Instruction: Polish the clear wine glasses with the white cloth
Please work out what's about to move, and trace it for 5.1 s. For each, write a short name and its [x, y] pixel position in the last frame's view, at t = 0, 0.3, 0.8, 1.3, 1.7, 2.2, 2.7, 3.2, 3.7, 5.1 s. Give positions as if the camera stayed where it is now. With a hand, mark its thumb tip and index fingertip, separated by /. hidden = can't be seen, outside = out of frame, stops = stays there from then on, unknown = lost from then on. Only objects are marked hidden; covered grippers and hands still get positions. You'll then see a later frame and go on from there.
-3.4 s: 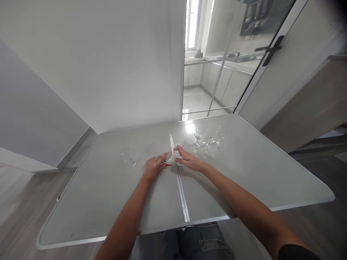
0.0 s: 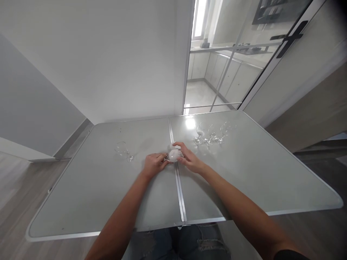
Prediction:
left hand: [170, 160]/[167, 157] [169, 158]/[166, 155] [169, 158]/[165, 154] [170, 159]/[166, 156] [171, 161]/[168, 157] [169, 159]/[167, 155] [171, 161]/[167, 157] [173, 163]/[167, 161] [172, 163]/[162, 166] [172, 160]/[168, 162]
right hand: [177, 156]/[173, 144] [181, 149]/[176, 137] [179, 150]/[175, 140] [176, 155]/[171, 143] [176, 156]/[170, 147] [181, 152]/[173, 143] [182, 161]/[173, 150] [181, 158]/[174, 144] [185, 159]/[171, 147] [184, 143]/[181, 145]

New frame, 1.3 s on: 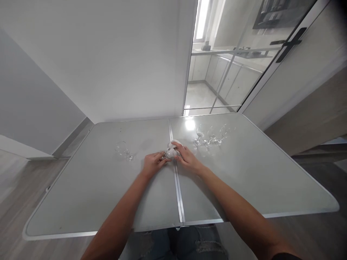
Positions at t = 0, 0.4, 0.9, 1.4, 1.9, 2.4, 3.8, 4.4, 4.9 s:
white cloth: [173, 150] [172, 153] [171, 151] [176, 156] [173, 154] [173, 152] [175, 149] [176, 159] [175, 145]
clear wine glass: [170, 153] [169, 156] [169, 156] [171, 158] [171, 157] [169, 157] [170, 153] [172, 160] [168, 155]
left hand: [169, 160]/[166, 157] [170, 162]/[167, 157] [168, 159]/[166, 156] [171, 162]/[166, 158] [172, 163]/[166, 162] [171, 164]/[161, 166] [171, 161]/[167, 163] [174, 172]/[171, 170] [166, 153]/[164, 161]
right hand: [175, 155]/[171, 144] [175, 157]/[170, 148] [180, 153]/[172, 143] [181, 162]/[172, 151] [181, 159]/[173, 145] [184, 160]/[171, 148] [183, 144]/[181, 146] [182, 151]/[174, 159] [170, 162]/[162, 151]

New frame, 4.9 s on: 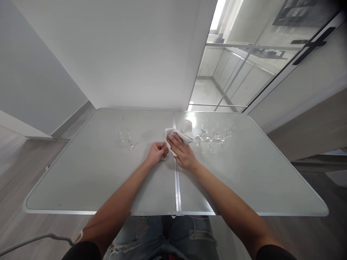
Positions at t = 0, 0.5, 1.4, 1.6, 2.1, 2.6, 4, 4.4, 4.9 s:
white cloth: [180, 137] [179, 144] [173, 145] [175, 146] [173, 157] [174, 148] [172, 156] [173, 148] [173, 147]
clear wine glass: [170, 147] [176, 149] [169, 141] [169, 142] [167, 142] [167, 143] [166, 144] [166, 143] [166, 140]
left hand: [169, 145]/[165, 152] [176, 157]/[167, 158] [170, 145]/[171, 149] [173, 148]/[176, 149] [168, 147]/[168, 136] [170, 149]/[164, 135] [163, 151]/[167, 136] [166, 148]/[166, 134] [166, 145]/[165, 133]
right hand: [172, 154]/[166, 142] [187, 139]/[176, 140] [171, 151]/[173, 144] [175, 150]/[176, 147] [176, 154]/[174, 152] [178, 152]/[177, 151] [175, 157]/[172, 157] [176, 153]/[175, 153] [177, 151]/[176, 151]

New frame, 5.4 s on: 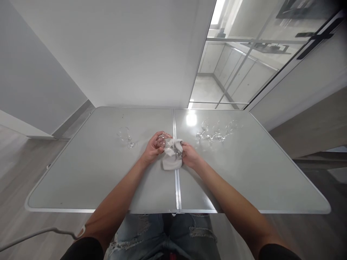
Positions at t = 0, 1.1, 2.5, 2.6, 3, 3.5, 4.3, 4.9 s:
white cloth: [172, 156] [174, 142] [169, 149] [172, 147] [172, 146] [173, 148] [180, 154] [182, 142]
clear wine glass: [164, 142] [159, 148] [152, 143] [155, 145] stops
left hand: [164, 150]/[166, 134] [171, 147]/[168, 143] [165, 140]/[163, 139] [168, 143]/[166, 142] [169, 142]/[166, 141] [170, 145]/[167, 143] stops
right hand: [176, 148]/[176, 148] [178, 142]/[174, 142] [170, 154]/[167, 146] [171, 151]/[170, 142] [170, 149]/[166, 143] [173, 147]/[170, 142] [185, 139]/[185, 138] [192, 136]/[185, 134]

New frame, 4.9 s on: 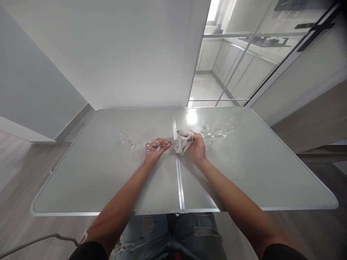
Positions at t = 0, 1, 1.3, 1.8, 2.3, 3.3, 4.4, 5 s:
white cloth: [183, 142] [174, 141] [171, 144] [172, 144] [176, 151] [176, 148] [214, 153] [218, 160]
clear wine glass: [155, 147] [157, 144] [155, 142] [162, 141] [167, 141] [168, 142] [205, 137] [202, 138]
left hand: [171, 145]/[168, 145] [171, 144]/[169, 142] [168, 142]/[165, 140] [172, 146]/[166, 139] [173, 147]/[163, 132] [172, 146]/[164, 135] [169, 146]/[170, 143] [170, 148]/[171, 151]
right hand: [192, 135]/[186, 133] [176, 146]/[172, 136] [174, 148]/[167, 142] [174, 146]/[168, 140] [174, 142]/[177, 150] [172, 150]/[171, 145] [209, 142]/[208, 144] [218, 144]/[215, 146]

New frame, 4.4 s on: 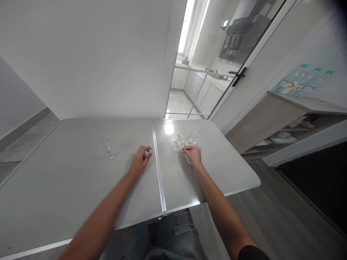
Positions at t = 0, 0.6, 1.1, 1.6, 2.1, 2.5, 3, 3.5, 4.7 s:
white cloth: [188, 157] [190, 162] [165, 164] [157, 169] [157, 165] [159, 162] [163, 168] [171, 168] [158, 165]
left hand: [150, 153]/[152, 150] [152, 155]/[153, 158] [157, 162]/[159, 159] [147, 150]/[148, 162] [149, 151]/[155, 158] [151, 155]/[150, 156] [154, 157]/[154, 150] [153, 168]/[154, 167] [166, 175]/[167, 178]
right hand: [183, 148]/[183, 150] [189, 148]/[188, 150] [167, 159]/[166, 150] [158, 165]/[156, 157] [168, 149]/[163, 154] [174, 148]/[172, 148] [177, 158]/[176, 151] [190, 153]/[192, 147] [166, 165]/[160, 167]

